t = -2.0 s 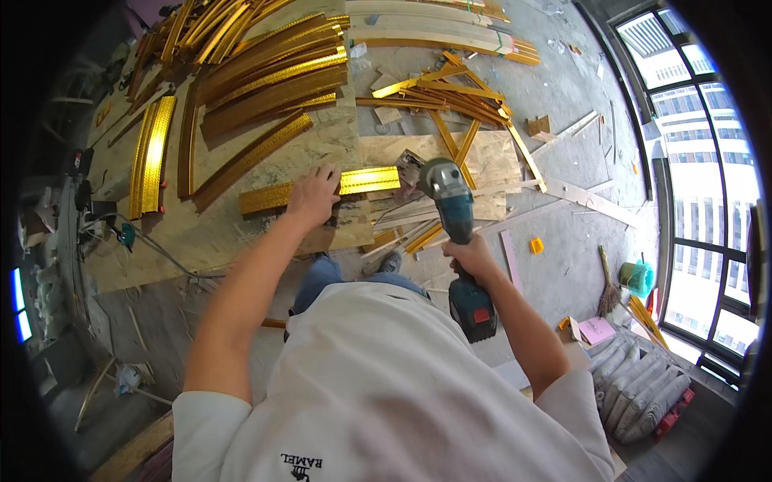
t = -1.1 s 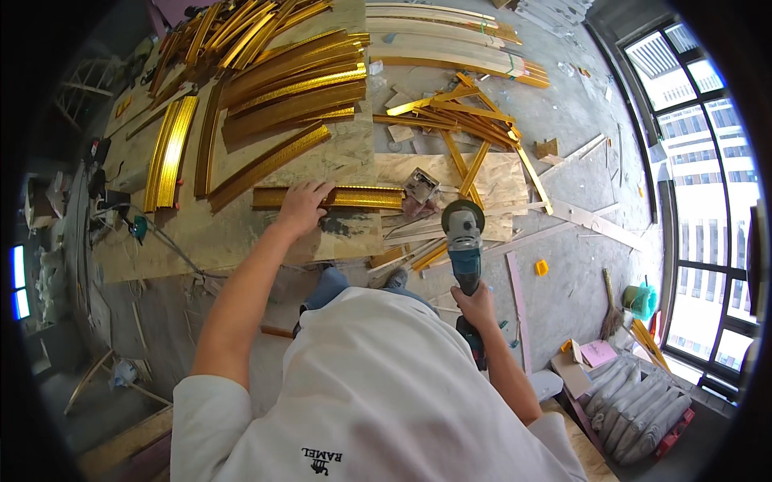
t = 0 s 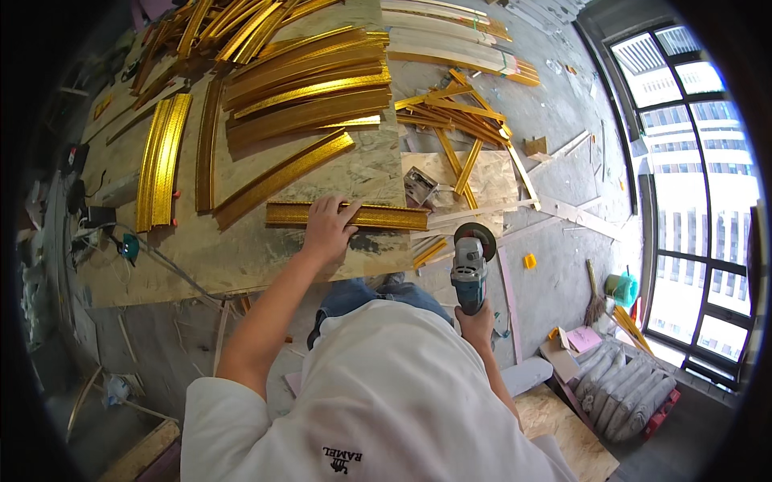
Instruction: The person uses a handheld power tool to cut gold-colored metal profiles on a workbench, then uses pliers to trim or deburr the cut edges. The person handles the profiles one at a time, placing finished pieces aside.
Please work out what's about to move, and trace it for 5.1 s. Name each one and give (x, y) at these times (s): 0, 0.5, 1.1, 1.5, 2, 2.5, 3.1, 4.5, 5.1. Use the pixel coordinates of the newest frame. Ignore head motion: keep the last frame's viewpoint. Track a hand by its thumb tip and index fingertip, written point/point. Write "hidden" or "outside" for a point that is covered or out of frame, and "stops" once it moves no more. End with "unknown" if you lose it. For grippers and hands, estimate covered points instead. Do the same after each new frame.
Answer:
teal cordless angle grinder: (470, 280) (473, 261) (485, 248) (483, 251) (478, 244) (484, 239) (476, 245) (430, 263) (122, 140)
gold metal profile: (347, 217) (348, 215) (345, 213) (355, 216) (356, 217) (338, 216) (284, 190) (198, 160) hidden
gold metal profile: (283, 176) (283, 176) (283, 176) (283, 176) (283, 176) (283, 176) (283, 176) (201, 159) hidden
left hand: (353, 228)/(359, 203) (361, 226)/(360, 198) (359, 214)/(354, 198) (370, 228)/(374, 202) (373, 229)/(374, 202) (360, 226)/(359, 200) (297, 196)/(280, 173) (217, 148)/(190, 148) (174, 262)/(170, 259)
right hand: (458, 308)/(474, 303) (469, 290)/(483, 280) (491, 277)/(498, 264) (491, 276)/(499, 261) (493, 270)/(497, 256) (492, 269)/(497, 258) (476, 280)/(481, 276) (424, 294)/(427, 283) (127, 152)/(136, 141)

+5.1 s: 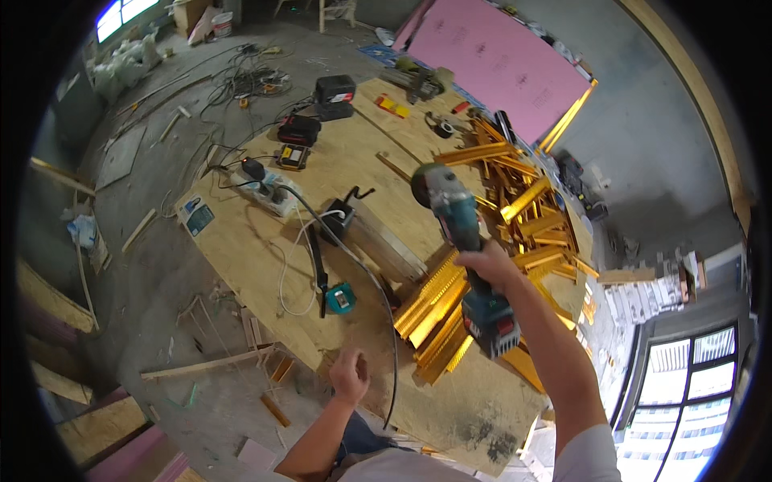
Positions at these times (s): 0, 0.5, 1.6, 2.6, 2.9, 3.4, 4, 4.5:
teal cordless angle grinder: (467, 247) (402, 184) (403, 191) stops
red and black long-nose pliers: hidden (396, 301) (396, 301) (397, 454) (463, 450) outside (539, 456) (537, 458)
gold metal profile: hidden hidden hidden (514, 359) (514, 359) (519, 369) (536, 442) (533, 447)
left hand: (364, 359)/(363, 353) (373, 370)/(371, 363) (371, 305)/(389, 285) (404, 475)/(392, 473) (489, 414)/(476, 405) (522, 370)/(538, 357) (528, 459)/(537, 441) (529, 461)/(534, 444)
right hand: (458, 261)/(464, 259) (393, 191)/(400, 187) (474, 323)/(474, 323) (441, 463)/(454, 447) (476, 465)/(483, 457) outside (541, 480)/(540, 473) (538, 480)/(537, 474)

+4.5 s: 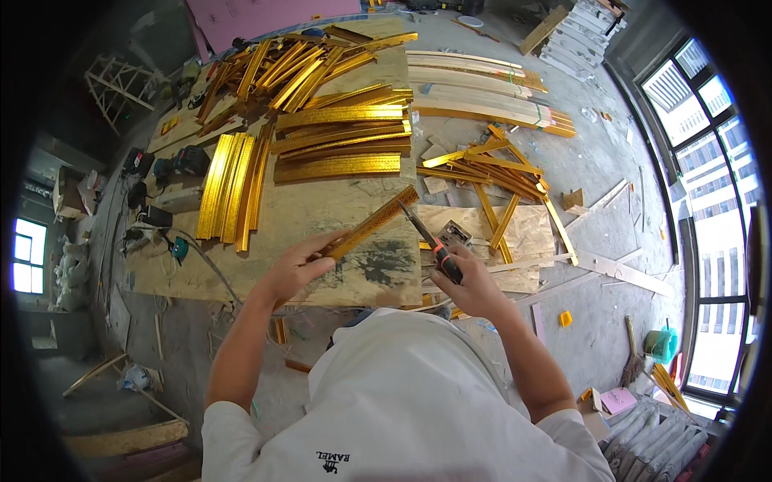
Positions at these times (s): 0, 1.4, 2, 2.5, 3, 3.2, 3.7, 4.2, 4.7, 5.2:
red and black long-nose pliers: (435, 246) (400, 252) (400, 249) (399, 250) (400, 256) (394, 245) (383, 269) (419, 219) (413, 221) (387, 201)
gold metal profile: (356, 235) (316, 243) (326, 245) (328, 241) (334, 219) (328, 205) (276, 183) (313, 216) (310, 224) (294, 253)
left hand: (335, 256)/(346, 231) (345, 227)/(346, 214) (361, 243)/(360, 215) (359, 247)/(355, 214) (354, 247)/(355, 185) (283, 176)/(293, 172) (296, 101)/(309, 109) (377, 189)/(364, 188) (372, 193)/(355, 198) (344, 183)/(336, 200)
right hand: (434, 277)/(439, 270) (404, 286)/(405, 269) (403, 282)/(409, 274) (401, 282)/(407, 275) (411, 290)/(409, 301) (395, 281)/(396, 269) (400, 285)/(395, 270) (417, 257)/(416, 241) (416, 257)/(415, 246) (406, 228)/(403, 217)

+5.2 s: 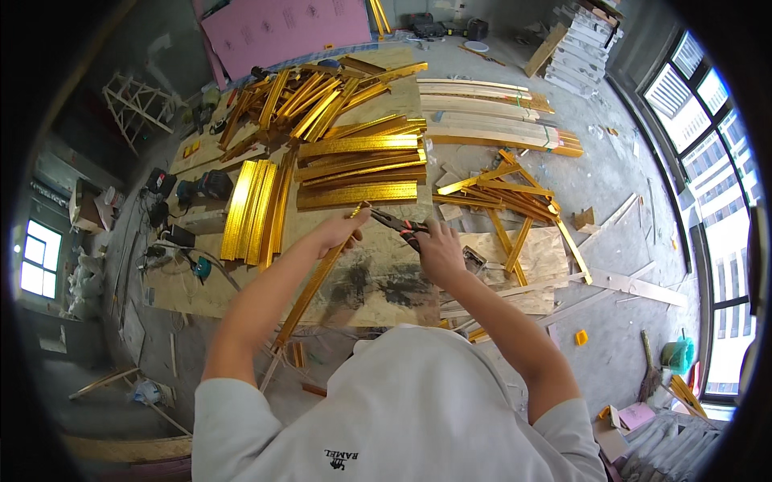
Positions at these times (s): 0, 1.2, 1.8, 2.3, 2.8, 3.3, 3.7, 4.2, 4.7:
red and black long-nose pliers: (407, 227) (410, 273) (467, 300) (486, 335) (489, 331) (451, 248) (446, 252) (443, 260) (426, 237)
gold metal profile: (321, 272) (344, 251) (347, 263) (344, 268) stops
gold metal profile: (357, 194) (357, 194) (357, 194) (362, 194) (360, 203) (369, 215) (369, 237) (370, 238) (341, 255)
left hand: (367, 209)/(359, 225) (359, 263)/(368, 200) (371, 238)/(358, 230) (377, 207)/(373, 188) (378, 212)/(379, 189) (383, 215)/(391, 205) (407, 219)/(401, 234) (414, 221)/(389, 237) (398, 216)/(376, 238)
right hand: (425, 251)/(422, 241) (425, 299)/(422, 311) (460, 313)/(465, 320) (474, 342)/(470, 344) (474, 339)/(472, 342) (444, 283)/(446, 269) (442, 286)/(449, 279) (437, 301)/(435, 279) (442, 263)/(440, 255)

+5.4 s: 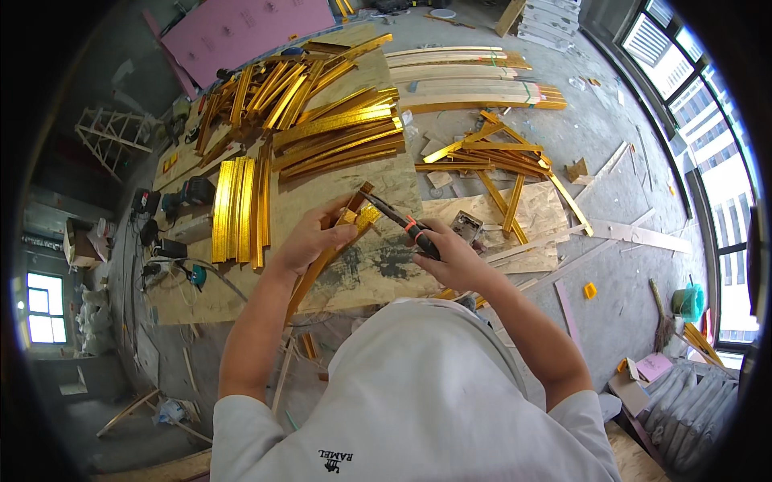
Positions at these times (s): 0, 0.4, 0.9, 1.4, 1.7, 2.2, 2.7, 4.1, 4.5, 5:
red and black long-nose pliers: (410, 225) (411, 228) (411, 244) (417, 225) (391, 259) (435, 209) (426, 206) (409, 215) (426, 224) (432, 265)
gold metal profile: (323, 241) (324, 256) (322, 250) (331, 218) (341, 177) (312, 203) (329, 223) (327, 232) (350, 230) (356, 258)
left hand: (357, 229)/(361, 198) (361, 231)/(362, 200) (353, 244)/(351, 211) (312, 202)/(328, 192) (308, 165)/(342, 179) (333, 144)/(339, 159) (370, 174)/(359, 198) (360, 208)/(364, 191) (382, 226)/(375, 203) (373, 255)/(364, 236)
right hand: (416, 262)/(416, 246) (420, 261)/(419, 249) (423, 278)/(429, 280) (421, 261)/(428, 264) (430, 268)/(421, 257) (440, 248)/(435, 230) (436, 248)/(433, 235) (418, 245)/(422, 237) (437, 255)/(439, 246) (460, 284)/(459, 297)

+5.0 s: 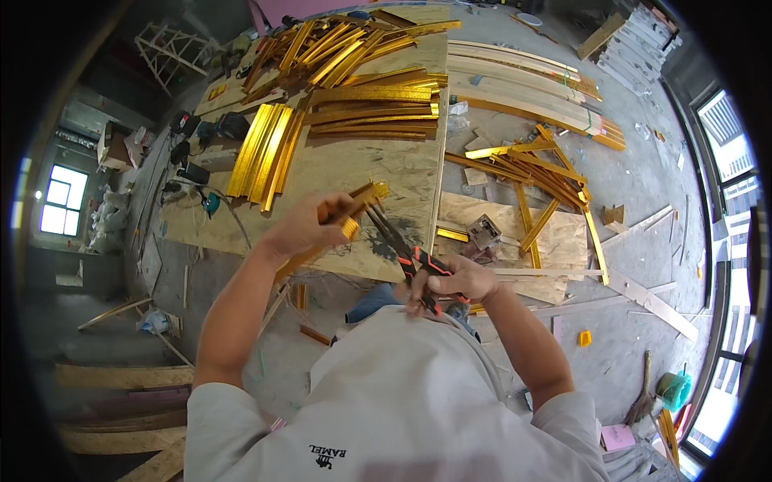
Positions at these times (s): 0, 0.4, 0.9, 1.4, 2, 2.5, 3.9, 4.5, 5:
red and black long-nose pliers: (409, 258) (457, 278) (448, 313) (446, 231) (413, 216) (413, 221) (412, 208) (397, 193) (359, 223)
gold metal profile: (326, 229) (321, 202) (311, 202) stops
gold metal profile: (368, 133) (368, 133) (375, 125) (342, 152) (330, 194) (344, 184) (334, 184) (348, 128) (349, 122)
left hand: (349, 230)/(353, 209) (358, 192)/(349, 169) (377, 124)/(370, 109) (340, 164)/(345, 158) (377, 169)/(386, 179) (391, 175)/(388, 183) (372, 192)/(388, 168) (354, 148)/(382, 120) (364, 66)/(383, 96)
right hand: (429, 286)/(428, 298) (446, 294)/(448, 300) (432, 319)/(428, 325) (428, 261)/(436, 251) (404, 246)/(416, 240) (398, 261)/(403, 240) (405, 239)/(414, 232) (396, 225)/(391, 237) (388, 243)/(387, 231)

